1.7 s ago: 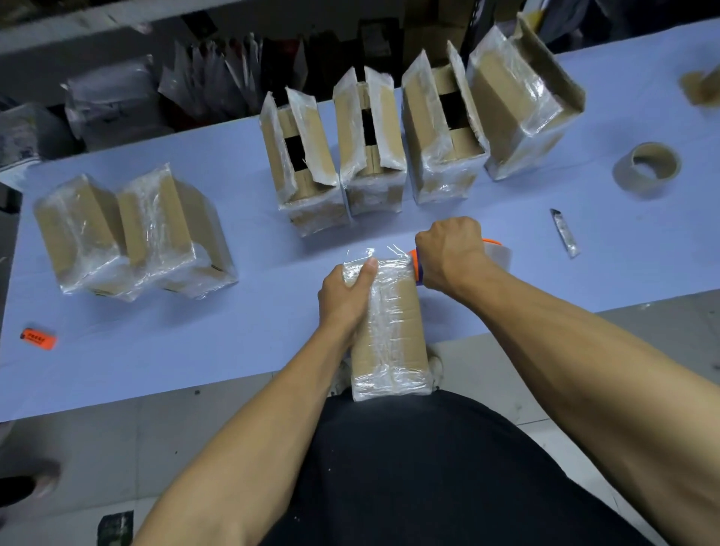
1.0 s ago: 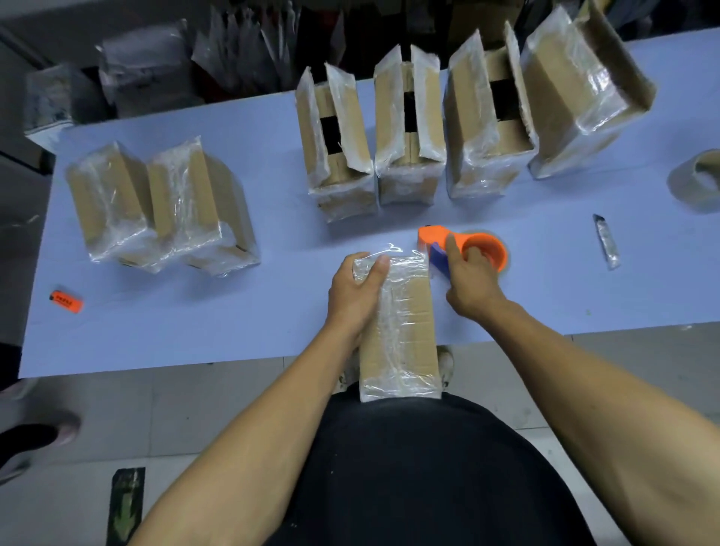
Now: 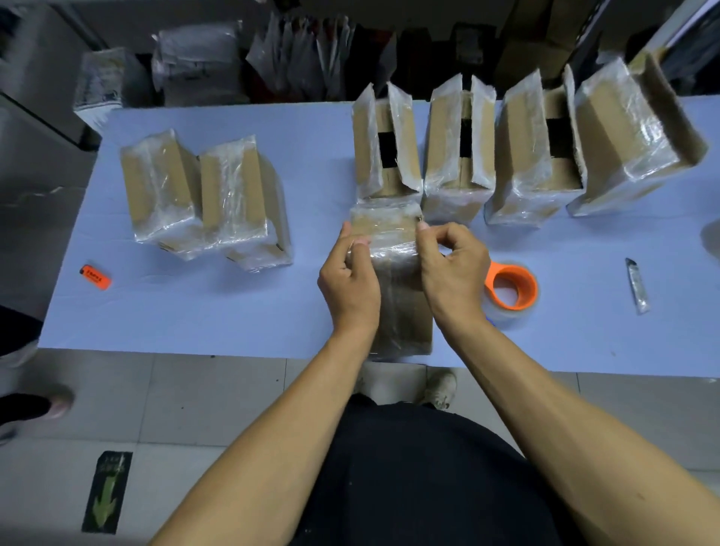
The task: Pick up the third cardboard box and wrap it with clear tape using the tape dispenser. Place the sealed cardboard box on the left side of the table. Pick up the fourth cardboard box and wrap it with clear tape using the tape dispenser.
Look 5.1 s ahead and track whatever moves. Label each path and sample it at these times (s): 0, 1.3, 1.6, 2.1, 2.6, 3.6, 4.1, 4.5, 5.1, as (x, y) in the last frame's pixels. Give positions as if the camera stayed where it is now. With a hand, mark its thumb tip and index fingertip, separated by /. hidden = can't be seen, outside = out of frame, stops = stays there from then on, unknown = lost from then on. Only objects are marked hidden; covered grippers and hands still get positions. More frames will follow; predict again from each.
taped cardboard box: (394, 276) (375, 294) (337, 298) (310, 196) (299, 179) (307, 189) stops
taped cardboard box: (387, 144) (387, 144) (387, 144) (387, 144) (387, 144) (392, 209) (387, 248) (390, 275) (398, 278)
left hand: (358, 249)/(374, 243) (358, 250)/(341, 255) (339, 296)/(317, 278) (309, 204)/(277, 184) (299, 186)/(275, 165) (366, 253)/(374, 208) (389, 262)/(363, 250) (376, 295)/(371, 273) (364, 269)/(352, 263)
right hand: (424, 224)/(423, 250) (392, 296)/(398, 275) (358, 303)/(366, 277) (324, 207)/(330, 206) (308, 190)/(329, 187) (416, 211)/(415, 211) (400, 261)/(415, 256) (420, 245)/(443, 236) (474, 253)/(473, 284)

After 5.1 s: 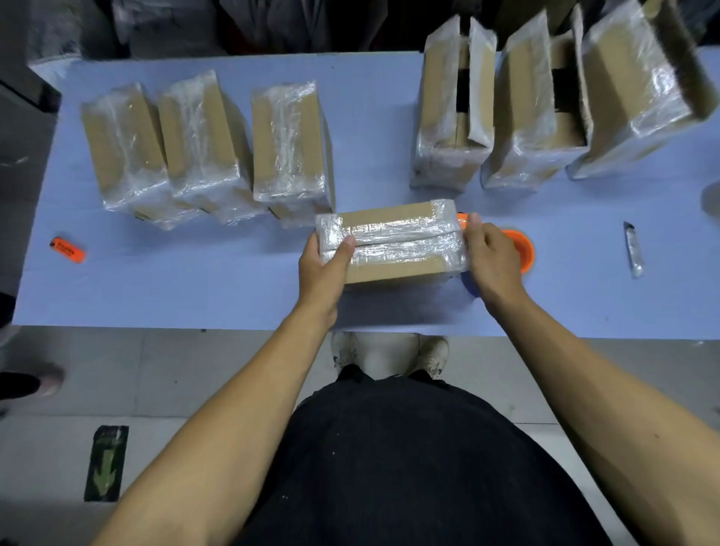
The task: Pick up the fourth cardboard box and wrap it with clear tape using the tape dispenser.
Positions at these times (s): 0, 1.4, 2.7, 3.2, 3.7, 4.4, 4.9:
taped cardboard box: (391, 244) (429, 252) (429, 252) (429, 252) (429, 252) (420, 245) (426, 247)
orange and blue tape dispenser: (498, 249) (444, 196) (435, 198) (460, 201) (458, 210) (437, 216) (438, 214)
left hand: (355, 236)/(343, 231) (346, 192)/(352, 198) (394, 205)/(403, 206) (325, 204)/(329, 208) (339, 227)/(331, 228) (349, 246)/(353, 250) (371, 199)/(378, 217)
right hand: (472, 217)/(470, 251) (441, 225)/(457, 185) (434, 229)/(444, 189) (470, 228)/(462, 171) (469, 230)/(457, 172) (443, 231)/(432, 177) (448, 231)/(437, 171)

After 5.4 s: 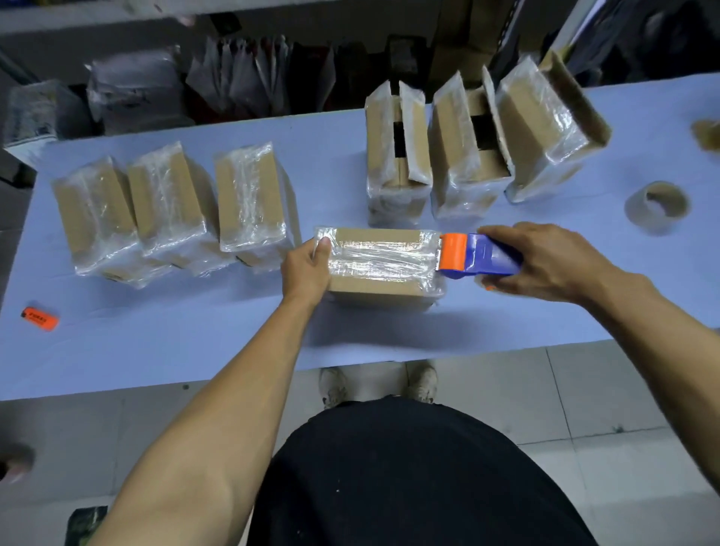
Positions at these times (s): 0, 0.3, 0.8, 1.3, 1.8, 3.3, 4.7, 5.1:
taped cardboard box: (379, 266) (382, 266) (374, 263) (382, 263) (371, 285) (415, 315) (397, 319) (399, 324)
orange and blue tape dispenser: (478, 256) (472, 266) (453, 269) (470, 286) (456, 259) (422, 214) (448, 253) (469, 261)
left hand: (323, 238)/(322, 265) (325, 241)/(325, 262) (419, 246)/(415, 223) (415, 246)/(413, 227) (414, 251)/(403, 244) (377, 224)/(385, 226) (384, 253)/(367, 266) (388, 264)/(377, 268)
right hand: (486, 278)/(477, 234) (469, 291)/(481, 260) (448, 294)/(463, 270) (477, 304)/(480, 277) (446, 261)/(441, 247) (432, 237)/(418, 185) (446, 273)/(451, 247) (467, 283)/(468, 250)

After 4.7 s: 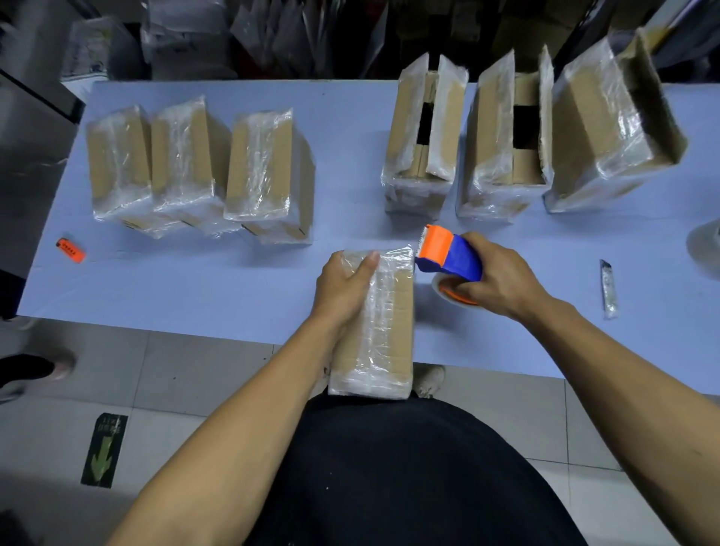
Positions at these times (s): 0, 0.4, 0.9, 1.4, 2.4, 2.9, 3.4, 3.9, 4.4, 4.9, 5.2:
taped cardboard box: (375, 323) (377, 328) (372, 325) (370, 326) (346, 283) (359, 294) (359, 278) (368, 321) (366, 323) (363, 330) (363, 330)
orange and blue tape dispenser: (451, 260) (472, 273) (455, 272) (472, 252) (448, 272) (448, 272) (448, 272) (448, 272) (458, 262) (462, 230) (438, 217)
left hand: (379, 250)/(365, 258) (383, 261)/(373, 263) (384, 259)/(373, 257) (371, 252)/(361, 246) (338, 230)/(322, 226) (371, 240)/(371, 225) (315, 258)/(311, 261) (365, 311)/(350, 295) (373, 272)/(371, 250) (410, 201)/(413, 209) (412, 170)/(410, 186)
right hand: (444, 282)/(456, 254) (464, 296)/(475, 261) (475, 292)/(475, 270) (461, 289)/(468, 238) (401, 228)/(419, 222) (381, 207)/(390, 194) (409, 276)/(427, 273) (406, 263)/(414, 257) (456, 286)/(473, 252) (459, 254)/(493, 230) (434, 244)/(471, 209)

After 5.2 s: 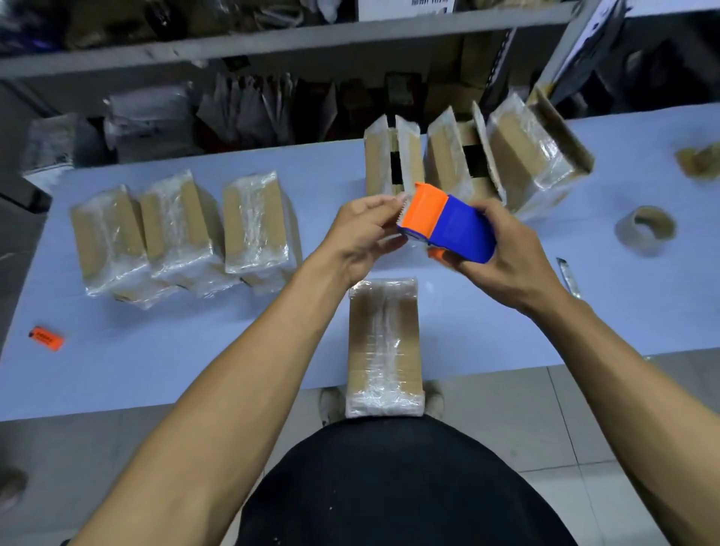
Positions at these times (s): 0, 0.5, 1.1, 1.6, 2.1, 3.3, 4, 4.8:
taped cardboard box: (385, 347) (385, 347) (385, 347) (382, 345) (387, 341) (380, 330) (380, 288) (361, 302)
orange and blue tape dispenser: (447, 225) (414, 238) (463, 273) (453, 284) (482, 297) (456, 282) stops
left hand: (406, 199)/(408, 210) (373, 227)/(377, 231) (328, 270)/(330, 272) (351, 280)/(355, 299) (383, 280)/(370, 278) (356, 266)/(357, 267) (357, 257)/(338, 242) (347, 253)/(324, 256)
right hand: (437, 255)/(460, 221) (415, 265)/(426, 225) (460, 296)/(476, 272) (448, 307)/(469, 286) (479, 318)/(494, 296) (396, 257)/(396, 269) (399, 249)/(404, 227) (376, 301)/(377, 287)

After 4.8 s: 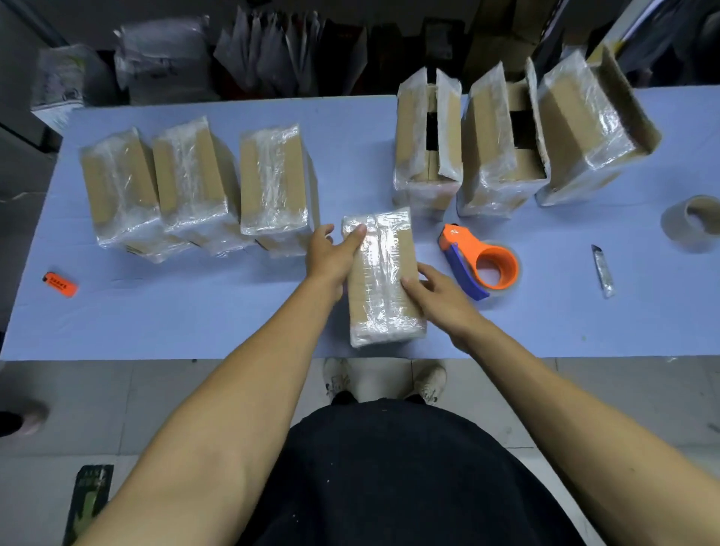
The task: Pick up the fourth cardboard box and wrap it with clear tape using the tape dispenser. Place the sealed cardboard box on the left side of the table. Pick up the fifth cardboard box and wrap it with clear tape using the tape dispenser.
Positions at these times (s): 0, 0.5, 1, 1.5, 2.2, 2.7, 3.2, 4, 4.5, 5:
taped cardboard box: (382, 277) (361, 228) (337, 181) stops
taped cardboard box: (428, 140) (428, 140) (428, 140) (429, 131) (427, 166) (417, 197) (398, 253) (398, 272) (396, 277) (392, 294)
orange and blue tape dispenser: (479, 262) (479, 262) (479, 262) (479, 262) (479, 262) (479, 262) (479, 262) (481, 252) (432, 226) (393, 240)
left hand: (371, 223)/(345, 224) (356, 241)/(335, 222) (328, 187)/(304, 164) (404, 187)/(427, 141) (410, 192)/(395, 181) (421, 229)/(393, 192) (360, 257)/(337, 218) (352, 259)/(325, 239) (358, 257)/(336, 236) (330, 228)/(353, 243)
right hand: (398, 277)/(400, 262) (379, 244)/(384, 225) (364, 194)/(373, 193) (462, 198)/(464, 155) (431, 200)/(451, 190) (431, 234)/(447, 225) (446, 229)/(458, 242) (485, 274)/(483, 262) (442, 256)/(450, 221) (395, 269)/(399, 230)

